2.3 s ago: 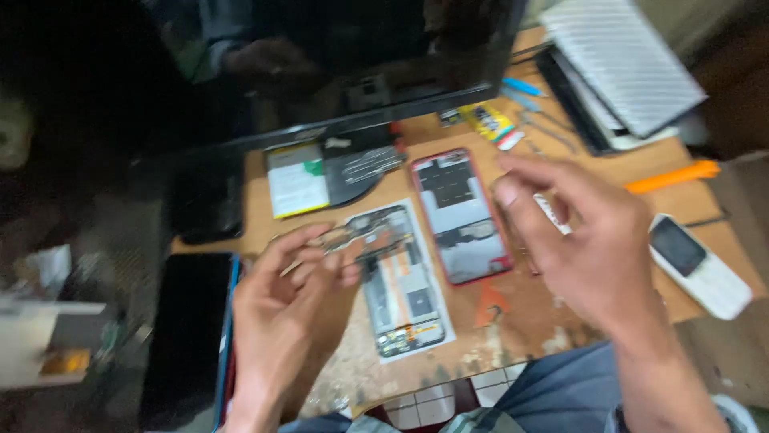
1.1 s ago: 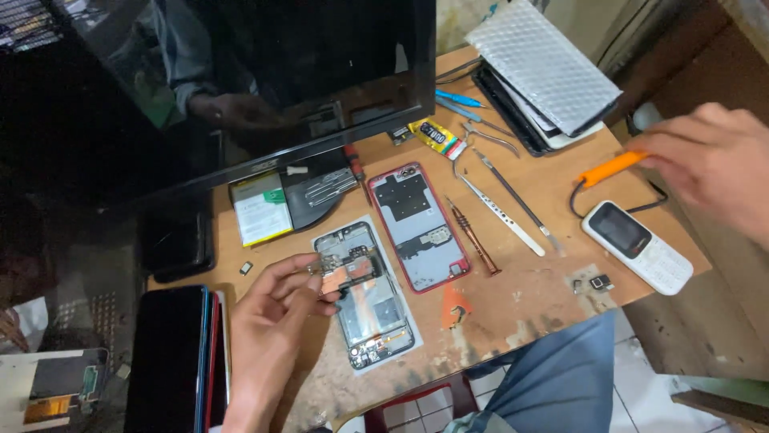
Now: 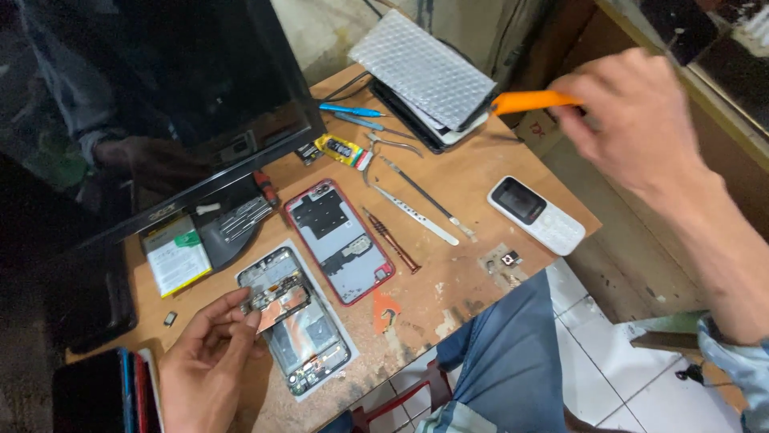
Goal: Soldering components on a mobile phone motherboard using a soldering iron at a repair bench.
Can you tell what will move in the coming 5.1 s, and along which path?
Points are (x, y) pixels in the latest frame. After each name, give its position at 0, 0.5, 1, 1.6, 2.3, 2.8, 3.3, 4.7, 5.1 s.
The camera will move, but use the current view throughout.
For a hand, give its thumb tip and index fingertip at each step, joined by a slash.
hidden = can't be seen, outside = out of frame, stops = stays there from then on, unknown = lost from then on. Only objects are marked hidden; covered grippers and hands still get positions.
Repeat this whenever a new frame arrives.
phone motherboard: (278, 301) (267, 288) (264, 282) (258, 277) (226, 250) (247, 257) (247, 257) (239, 254) (229, 260)
orange-handled soldering iron: (570, 99) hidden hidden (363, 174) (393, 162) (380, 163) (410, 182) (464, 188) (469, 208)
left hand: (253, 316)/(246, 292) (239, 308)/(243, 293) (244, 300)/(245, 275) (242, 300)/(236, 272) (215, 267)/(204, 239) (234, 272)/(225, 245) (235, 276)/(224, 246) (248, 303)/(233, 277) (215, 275)/(211, 280)

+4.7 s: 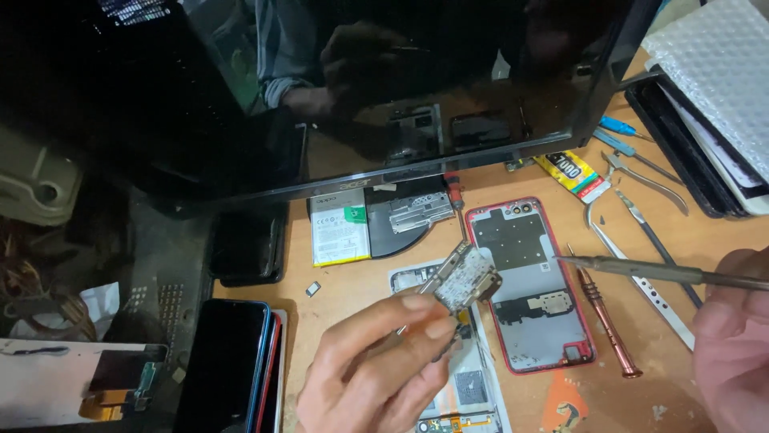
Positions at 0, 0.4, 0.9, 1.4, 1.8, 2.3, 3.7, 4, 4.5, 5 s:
phone motherboard: (454, 286) (426, 277) (424, 276) (429, 278) (428, 279) (429, 280) (430, 278) (429, 278) (430, 279) (423, 274)
orange-handled soldering iron: (751, 283) (734, 309) (706, 299) (698, 312) (682, 311) (673, 312) (662, 306) (665, 306) (678, 312) (700, 301)
left hand: (446, 354)/(445, 318) (405, 291)/(398, 293) (401, 292)/(384, 294) (403, 293)/(388, 297) (405, 296)/(385, 303) (405, 294)/(384, 304) (408, 296)/(390, 301) (409, 296)/(389, 304) (409, 296)/(391, 302) (398, 290)/(381, 299)
right hand: (754, 280)/outside (736, 309)/(732, 331) (733, 308)/(691, 266) (722, 325)/(696, 279) (722, 332)/(679, 278) (702, 322)/(668, 280) (680, 310)/(639, 283) (691, 317)/(653, 278) (712, 332)/(674, 276) (721, 315)/(674, 271)

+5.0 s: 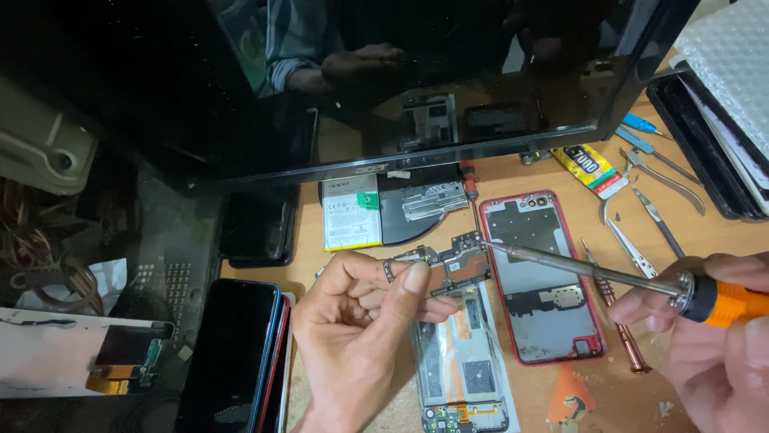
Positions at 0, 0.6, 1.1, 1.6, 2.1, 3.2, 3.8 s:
orange-handled soldering iron: (719, 302) (687, 310) (681, 310) (681, 309) (681, 309) (715, 301) (701, 300)
right hand: (741, 316)/(692, 271) (725, 325)/(679, 275) (703, 321)/(671, 277) (708, 320)/(674, 274) (708, 318)/(670, 272) (742, 316)/(695, 271) (731, 315)/(696, 269)

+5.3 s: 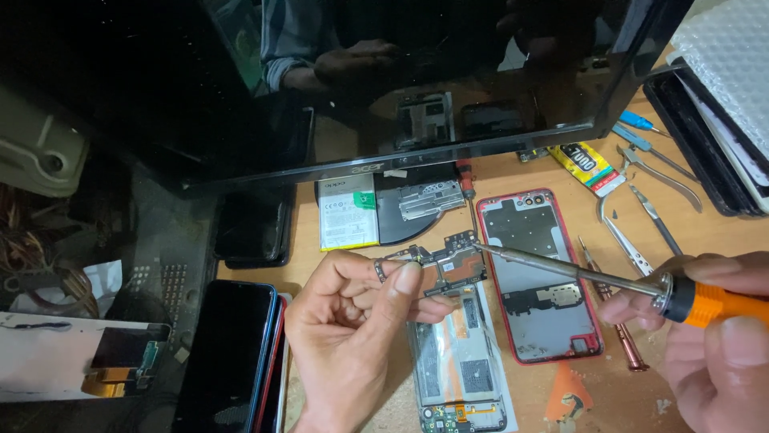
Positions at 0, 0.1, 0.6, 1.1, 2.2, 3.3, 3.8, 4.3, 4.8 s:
phone motherboard: (436, 263) (436, 263) (439, 260) (440, 246) (448, 250) stops
orange-handled soldering iron: (696, 302) (693, 302) (721, 304) (750, 215) (646, 258) (616, 262) (633, 254) (643, 256) (653, 260)
left hand: (409, 278)/(391, 280) (409, 278)/(390, 283) (417, 277)/(404, 266) (424, 273)/(399, 222) (432, 279)/(401, 241) (427, 276)/(400, 243) stops
right hand: (726, 320)/(691, 269) (725, 321)/(696, 270) (737, 314)/(677, 282) (714, 235)/(672, 238) (684, 261)/(644, 220) (654, 266)/(632, 221) (669, 263)/(636, 214) (681, 261)/(640, 222) (690, 260)/(647, 220)

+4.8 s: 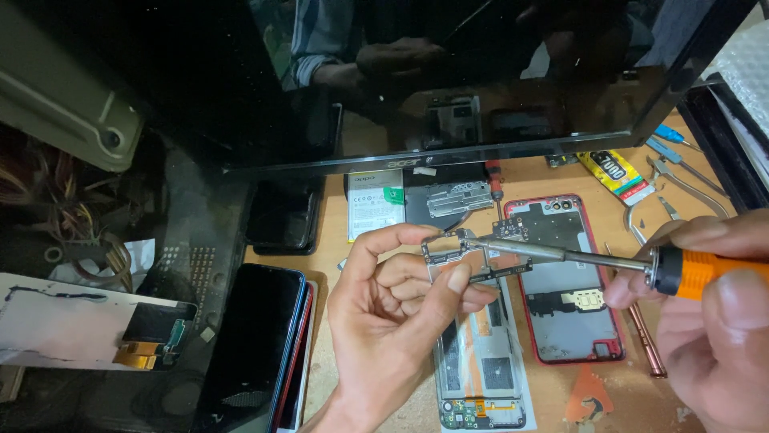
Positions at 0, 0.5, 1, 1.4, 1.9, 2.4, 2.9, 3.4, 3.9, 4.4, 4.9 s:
phone motherboard: (478, 253) (479, 255) (480, 257) (481, 260) (476, 254) (475, 247) (470, 240) (453, 223) (467, 232) (459, 231) (464, 243)
orange-handled soldering iron: (686, 273) (683, 277) (671, 277) (669, 277) (701, 282) (751, 260) (720, 238) (720, 211) (758, 215) stops
left hand: (459, 276)/(431, 239) (461, 281)/(431, 242) (462, 282)/(431, 236) (463, 284)/(435, 242) (459, 281)/(431, 244) (458, 278)/(435, 240) (452, 263)/(432, 225) (429, 238)/(414, 180) (432, 243)/(457, 237) (423, 241)/(450, 241) (427, 245)/(444, 225)
right hand: (725, 274)/(681, 233) (719, 284)/(681, 236) (709, 281)/(667, 241) (712, 282)/(669, 238) (732, 279)/(693, 245) (755, 274)/(737, 229) (750, 243)/(697, 225) (765, 213)/(720, 187) outside/(745, 188) outside/(741, 190) outside/(747, 184)

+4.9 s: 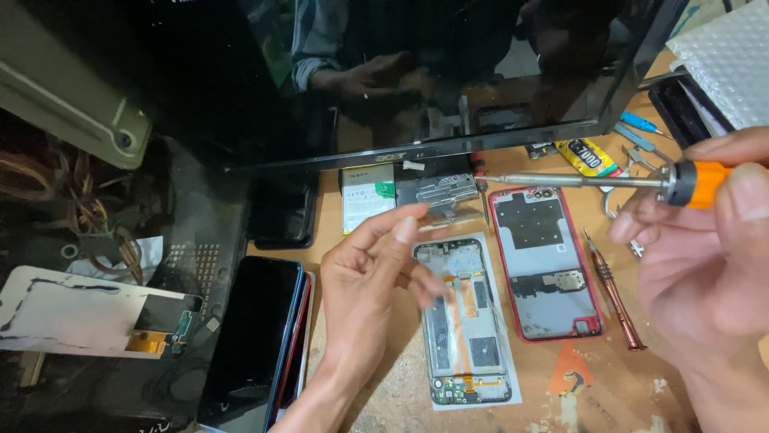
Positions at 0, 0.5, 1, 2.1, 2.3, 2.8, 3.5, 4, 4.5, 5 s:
phone motherboard: (445, 224) (373, 225) (390, 214) stops
orange-handled soldering iron: (699, 184) (697, 179) (727, 175) (707, 158) (687, 146) (709, 153) (690, 140) (692, 139) (697, 138) (709, 135)
left hand: (410, 226)/(427, 209) (363, 248)/(330, 215) (373, 217)/(371, 206) outside/(486, 431) unknown
right hand: (735, 188)/(694, 161) (741, 176)/(699, 155) outside/(744, 152) (759, 144)/(727, 135) (741, 143)/(721, 128) (759, 141)/(727, 132) (735, 147)/(661, 143) (744, 150)/(672, 97) (743, 138)/(674, 152) (759, 129)/(721, 148)

